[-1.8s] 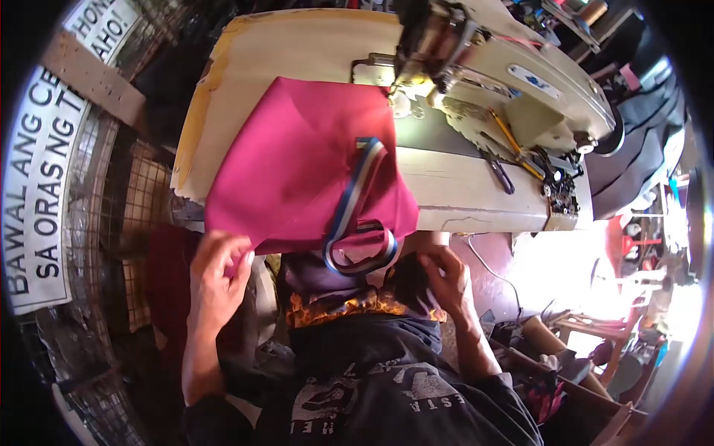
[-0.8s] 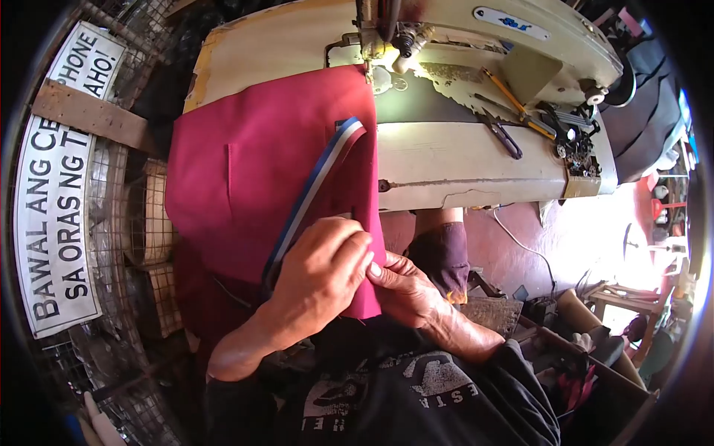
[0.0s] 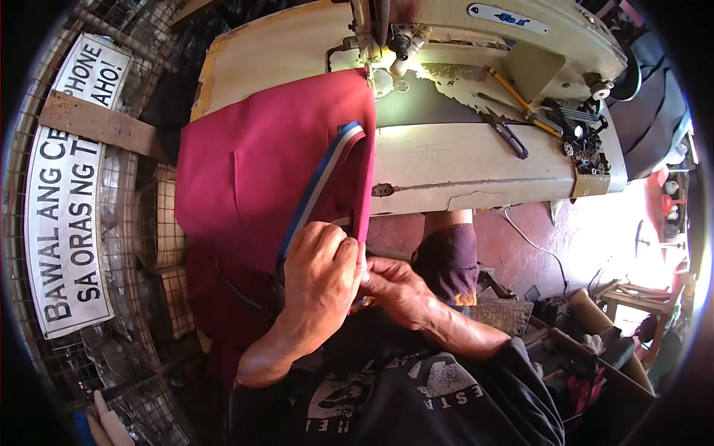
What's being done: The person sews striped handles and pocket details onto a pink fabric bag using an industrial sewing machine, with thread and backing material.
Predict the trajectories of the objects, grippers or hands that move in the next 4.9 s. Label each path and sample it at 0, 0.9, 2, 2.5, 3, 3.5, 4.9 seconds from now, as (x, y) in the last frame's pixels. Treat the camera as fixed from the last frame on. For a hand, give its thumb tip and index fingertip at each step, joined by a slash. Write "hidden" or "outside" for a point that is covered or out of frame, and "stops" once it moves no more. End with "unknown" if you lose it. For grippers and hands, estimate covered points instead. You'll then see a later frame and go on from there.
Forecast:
pink fabric bag panel with striped handle: (273, 184) (265, 190) (276, 177) (279, 164) (287, 147) (285, 122) (276, 92)
left hand: (357, 251)/(353, 248) (395, 257)/(394, 247) (374, 162)/(375, 127) (374, 173)/(367, 132) (374, 157)/(365, 119) (367, 129)/(359, 95) (348, 104)/(356, 90)
right hand: (357, 279)/(345, 274) (381, 259)/(351, 227) (397, 260)/(378, 241) (398, 265)/(383, 242) (397, 248)/(385, 219) (395, 209)/(382, 185) (391, 168)/(375, 139)

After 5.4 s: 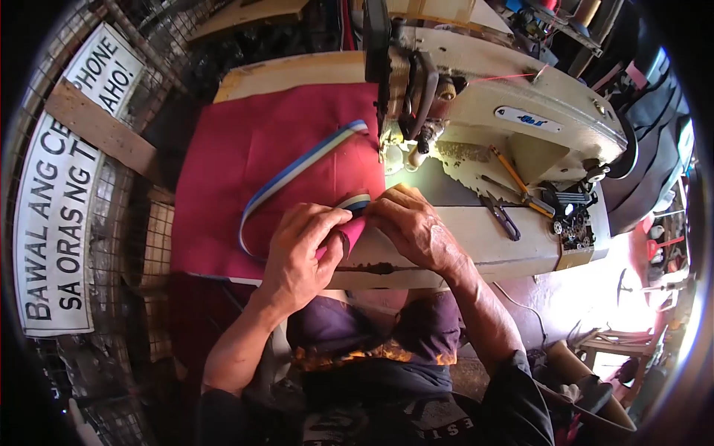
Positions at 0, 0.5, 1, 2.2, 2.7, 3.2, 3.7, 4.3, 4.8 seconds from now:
pink fabric bag panel with striped handle: (279, 176) (275, 172) (277, 171) (284, 182) (285, 180) (288, 165) (293, 139) (292, 136) (293, 112)
left hand: (333, 235)/(346, 213) (328, 231)/(334, 218) (343, 250)/(345, 237) (359, 290)/(366, 277) (374, 259)/(378, 223) (375, 246)/(378, 202) (372, 200)/(374, 161) (371, 201)/(373, 172) (369, 158)/(370, 132)
right hand: (376, 224)/(371, 213) (355, 231)/(350, 208) (356, 248)/(351, 228) (396, 292)/(385, 269) (397, 292)/(388, 271) (402, 281)/(388, 251) (397, 230)/(383, 203) (390, 230)/(386, 203) (408, 218)/(413, 182)

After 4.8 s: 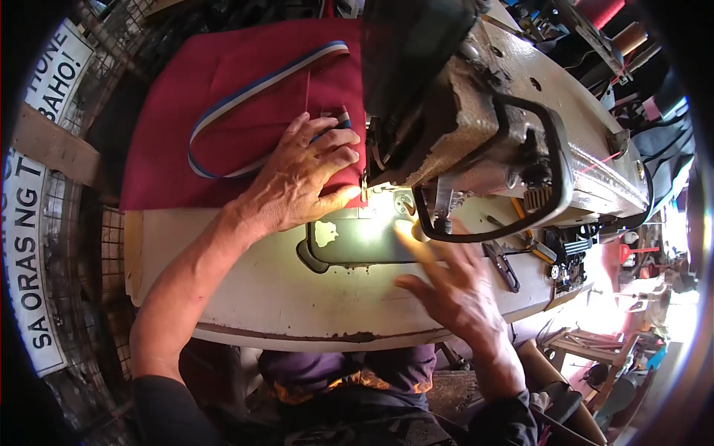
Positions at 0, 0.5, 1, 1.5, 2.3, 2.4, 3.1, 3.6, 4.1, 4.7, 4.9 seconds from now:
pink fabric bag panel with pocket and striped handle: hidden hidden hidden hidden hidden hidden hidden (181, 441) (179, 436) (171, 433) (119, 441)
left hand: (349, 190)/(353, 155) (355, 188)/(363, 156) (353, 178)/(362, 149) (353, 189)/(363, 150) (337, 161)/(341, 132) (335, 164)/(342, 136) (257, 380)/(260, 372) (212, 418)/(203, 410) outside/(185, 432) outside unknown
right hand: (398, 282)/(409, 238) (549, 267)/(573, 251) (552, 267)/(569, 250) (552, 266)/(562, 251) (555, 269)/(575, 258) (554, 268)/(572, 258) (560, 246)/(572, 239) (559, 235)/(572, 229) (560, 233)/(573, 228) (559, 237)/(573, 230) (556, 249)/(573, 239)

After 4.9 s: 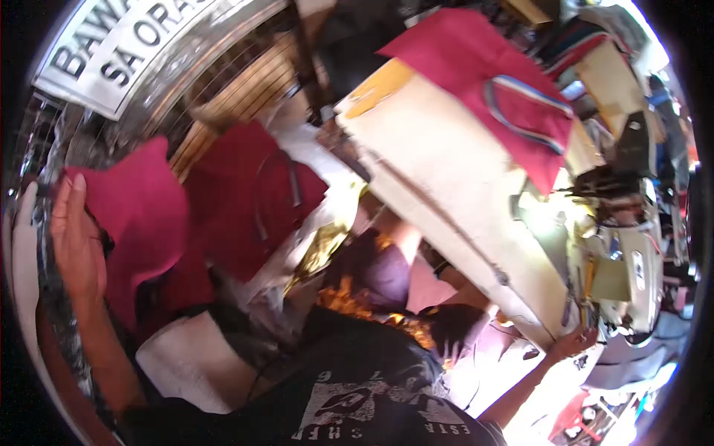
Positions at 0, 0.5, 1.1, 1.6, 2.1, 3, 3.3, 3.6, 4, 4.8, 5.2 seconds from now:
pink fabric bag panel with pocket and striped handle: (134, 223) (483, 133) (476, 122) (477, 137) (471, 142) (471, 142) (472, 143) (458, 146) (457, 150) (462, 140) (482, 154)
left hand: (75, 182)/(91, 169) (576, 124)/(568, 119) (375, 94)/(400, 89) (377, 168)/(393, 145) (348, 151)/(373, 107) (323, 148)/(317, 114) (335, 141)/(333, 122) (314, 141)/(313, 134) (330, 156)/(332, 119) (332, 146)/(342, 131) (328, 135)/(335, 129)
right hand: (587, 325)/(598, 327) (583, 325)/(595, 326) (484, 247)/(494, 235) (481, 258)/(499, 238) (503, 286)/(519, 270) (522, 306)/(533, 294) (520, 304)/(535, 290) (493, 288)/(512, 268) (491, 291)/(509, 272) (492, 287)/(510, 272) (494, 312)/(505, 306)

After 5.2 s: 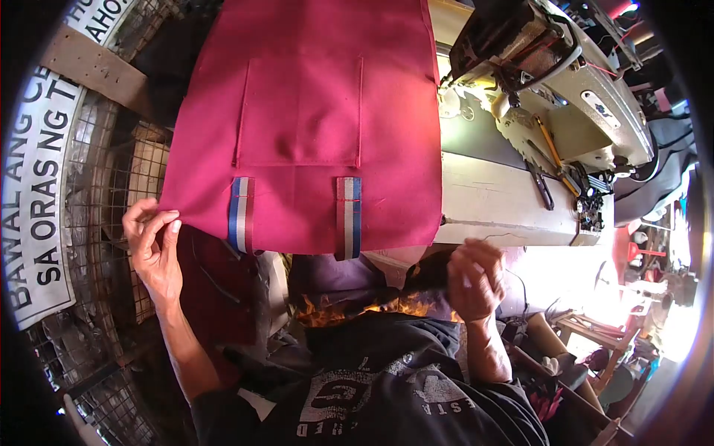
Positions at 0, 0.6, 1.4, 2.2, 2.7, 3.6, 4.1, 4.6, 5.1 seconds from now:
pink fabric bag panel with pocket and striped handle: (307, 123) (306, 127) (302, 130) (305, 115) (232, 97) (297, 157) (316, 187) (323, 171) (331, 160)
left hand: (177, 221)/(174, 214) (167, 216)/(167, 207) (150, 213)/(151, 203) (153, 210)/(153, 202) (51, 140)/(53, 130) (285, 321)/(295, 299) (372, 328)/(383, 306) (424, 141)/(443, 116) (426, 136)/(441, 111)
right hand: (448, 260)/(453, 252) (401, 317)/(391, 302) (411, 271)/(426, 254) (428, 243)/(432, 226) outside (461, 147)/(449, 128) (442, 174)/(458, 132) (438, 162)/(446, 119) (440, 153)/(449, 121)

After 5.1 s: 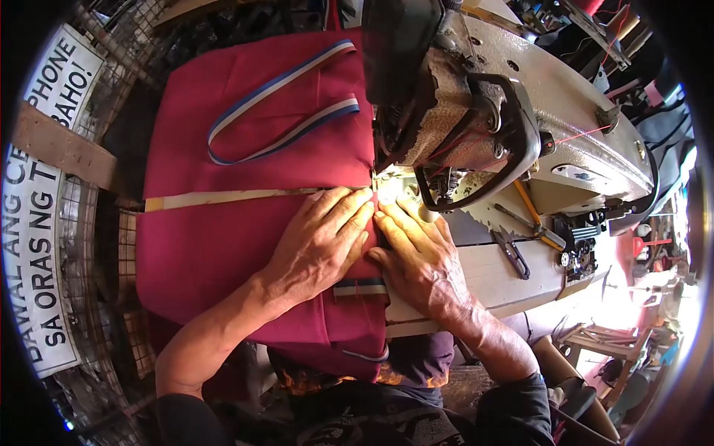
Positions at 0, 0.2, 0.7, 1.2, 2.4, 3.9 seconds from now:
pink fabric bag panel with striped handle: (266, 114) (266, 114) (266, 114) (266, 114) (266, 114) (237, 100)
pink fabric bag panel with pocket and striped handle: (262, 273) (263, 274) (262, 270) (260, 272) (257, 277) (254, 261)
left hand: (358, 237)/(370, 207) (348, 232)/(355, 208) (360, 233)/(367, 206) (364, 229)/(369, 200) (357, 226)/(371, 202) (349, 133)/(364, 108)
right hand: (374, 255)/(382, 217) (375, 255)/(382, 217) (375, 251)/(382, 216) (379, 247)/(387, 211) (559, 251)/(579, 235) (456, 186)/(449, 161)

